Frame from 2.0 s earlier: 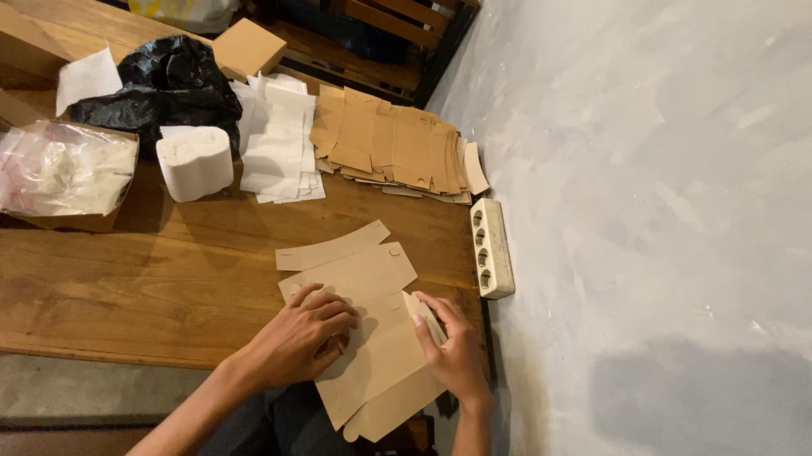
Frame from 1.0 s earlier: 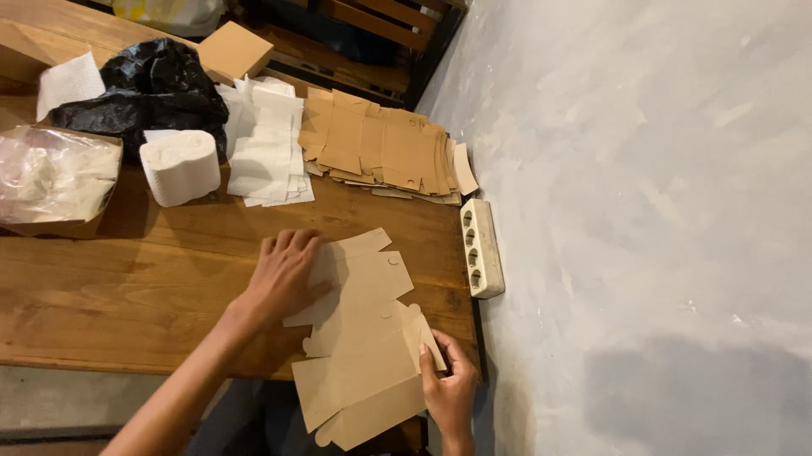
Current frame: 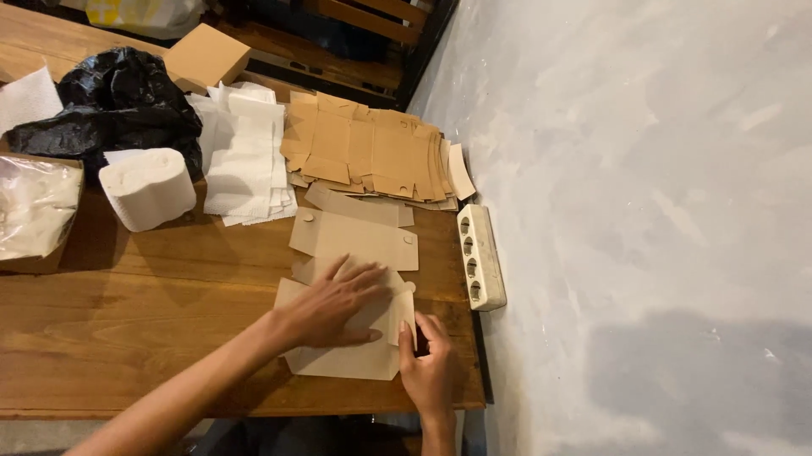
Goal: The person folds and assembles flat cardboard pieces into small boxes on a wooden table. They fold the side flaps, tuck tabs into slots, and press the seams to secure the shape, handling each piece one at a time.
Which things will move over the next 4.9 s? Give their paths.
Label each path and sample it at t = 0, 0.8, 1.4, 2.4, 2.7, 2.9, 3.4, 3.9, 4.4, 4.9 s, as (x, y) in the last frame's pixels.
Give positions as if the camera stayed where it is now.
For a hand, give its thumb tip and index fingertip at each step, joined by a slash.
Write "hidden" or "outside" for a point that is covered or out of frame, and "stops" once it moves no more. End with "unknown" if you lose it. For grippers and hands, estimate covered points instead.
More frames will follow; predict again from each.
left hand: (382, 338)/(395, 289) (372, 327)/(376, 282) (370, 350)/(373, 300) (376, 344)/(373, 298) (375, 344)/(373, 297) (377, 344)/(374, 300) (375, 345)/(377, 300) stops
right hand: (403, 324)/(400, 319) (377, 336)/(387, 307) (382, 298)/(402, 273) (381, 300)/(417, 265) (384, 317)/(410, 276) (381, 333)/(406, 279) (379, 339)/(404, 281) (382, 299)/(413, 264) (377, 340)/(409, 278) (382, 314)/(414, 275)

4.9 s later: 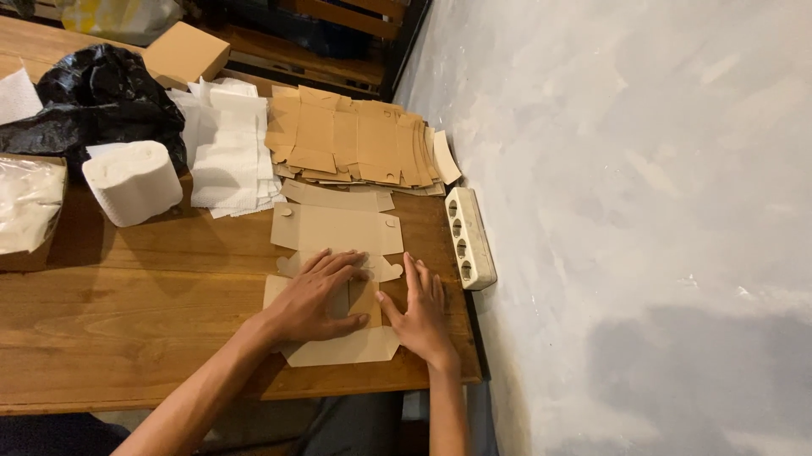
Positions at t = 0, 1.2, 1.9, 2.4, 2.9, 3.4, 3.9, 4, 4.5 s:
left hand: (366, 327)/(364, 280) (366, 328)/(366, 282) (368, 323)/(366, 282) (367, 322)/(366, 281) (367, 322)/(366, 283) (367, 321)/(367, 283) (366, 316)/(370, 278) (351, 304)/(356, 276) (283, 346)/(259, 306)
right hand: (375, 294)/(405, 256) (374, 294)/(404, 253) (373, 318)/(395, 262) (376, 284)/(404, 249) (380, 310)/(407, 275) (380, 292)/(410, 260) (379, 308)/(402, 276) (381, 320)/(402, 285) (372, 320)/(366, 290)

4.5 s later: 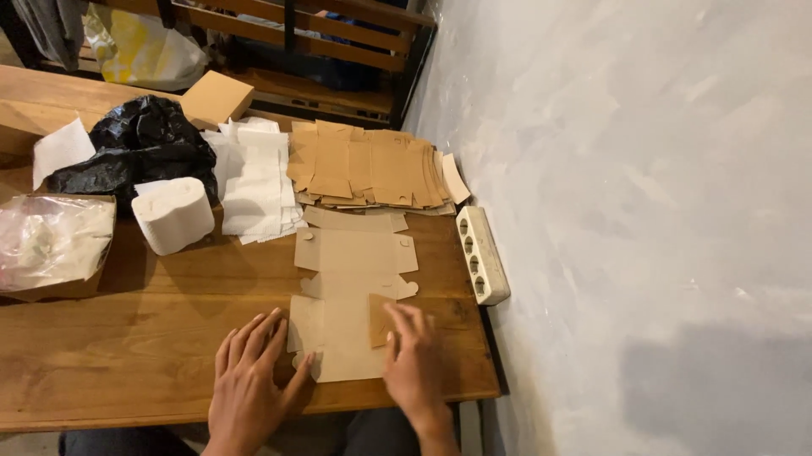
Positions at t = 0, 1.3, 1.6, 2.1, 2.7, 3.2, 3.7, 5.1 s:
left hand: (309, 360)/(285, 323) (332, 354)/(335, 319) (332, 325)/(335, 303) (330, 337)/(328, 295) (321, 307)/(324, 282) (328, 329)/(329, 297) (326, 325)/(327, 293) (326, 314)/(328, 285)
right hand: (391, 334)/(384, 306) (359, 355)/(352, 328) stops

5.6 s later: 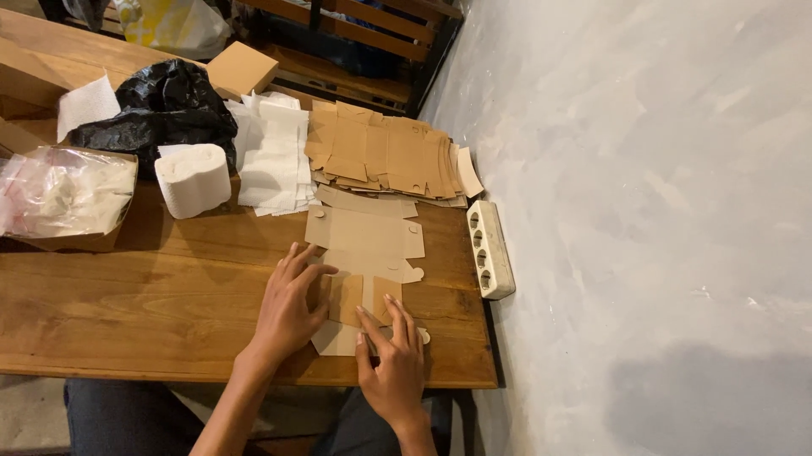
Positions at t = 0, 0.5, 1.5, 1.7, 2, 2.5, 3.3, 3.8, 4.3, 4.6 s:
flat brown cardboard box blank: (364, 270) (365, 272) (365, 269) (365, 270) (365, 270) (365, 270) (362, 283) (372, 292) (355, 333) (344, 339)
left hand: (326, 295)/(334, 275) (328, 309)/(332, 279) (329, 317)/(334, 288) (330, 315)/(327, 279) (330, 294)/(323, 254) (329, 299)/(327, 263) (322, 310)/(332, 269) (349, 309)/(340, 306) (313, 300)/(293, 293) (310, 309)/(305, 281)
right hand: (360, 335)/(356, 310) (360, 336)/(357, 310) (361, 335)/(357, 309) (361, 335)/(357, 309) (361, 336)/(356, 309) (361, 336)/(357, 310) (440, 346)/(421, 317) (471, 320)/(465, 302) (436, 326)/(427, 310) (400, 318)/(392, 306)

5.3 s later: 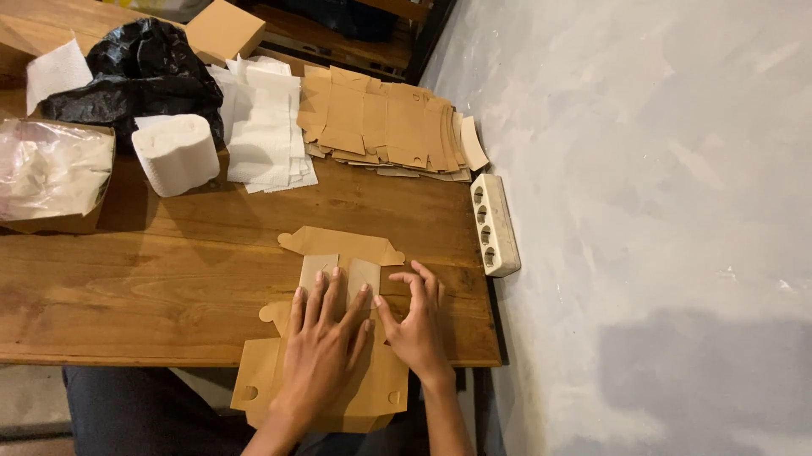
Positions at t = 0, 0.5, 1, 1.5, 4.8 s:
left hand: (369, 326)/(369, 287) (369, 327)/(368, 288) (368, 327)/(367, 287) (369, 326)/(368, 287) (209, 350)/(230, 344)
right hand: (378, 299)/(390, 282) (378, 274)/(396, 259) (379, 306)/(396, 281) (380, 267)/(409, 241) (378, 287)/(379, 248)

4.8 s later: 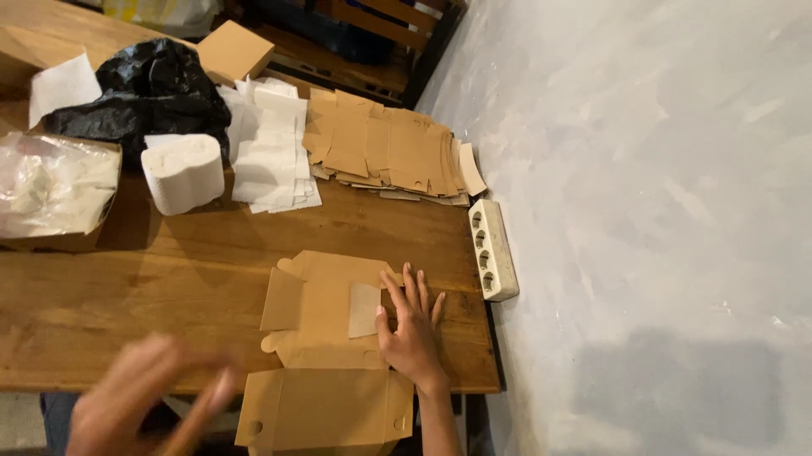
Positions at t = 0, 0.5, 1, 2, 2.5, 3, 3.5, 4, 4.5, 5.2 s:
right hand: (379, 310)/(380, 271) (380, 309)/(380, 270) (381, 309)/(381, 270) (367, 329)/(362, 303) (342, 350)/(334, 311) stops

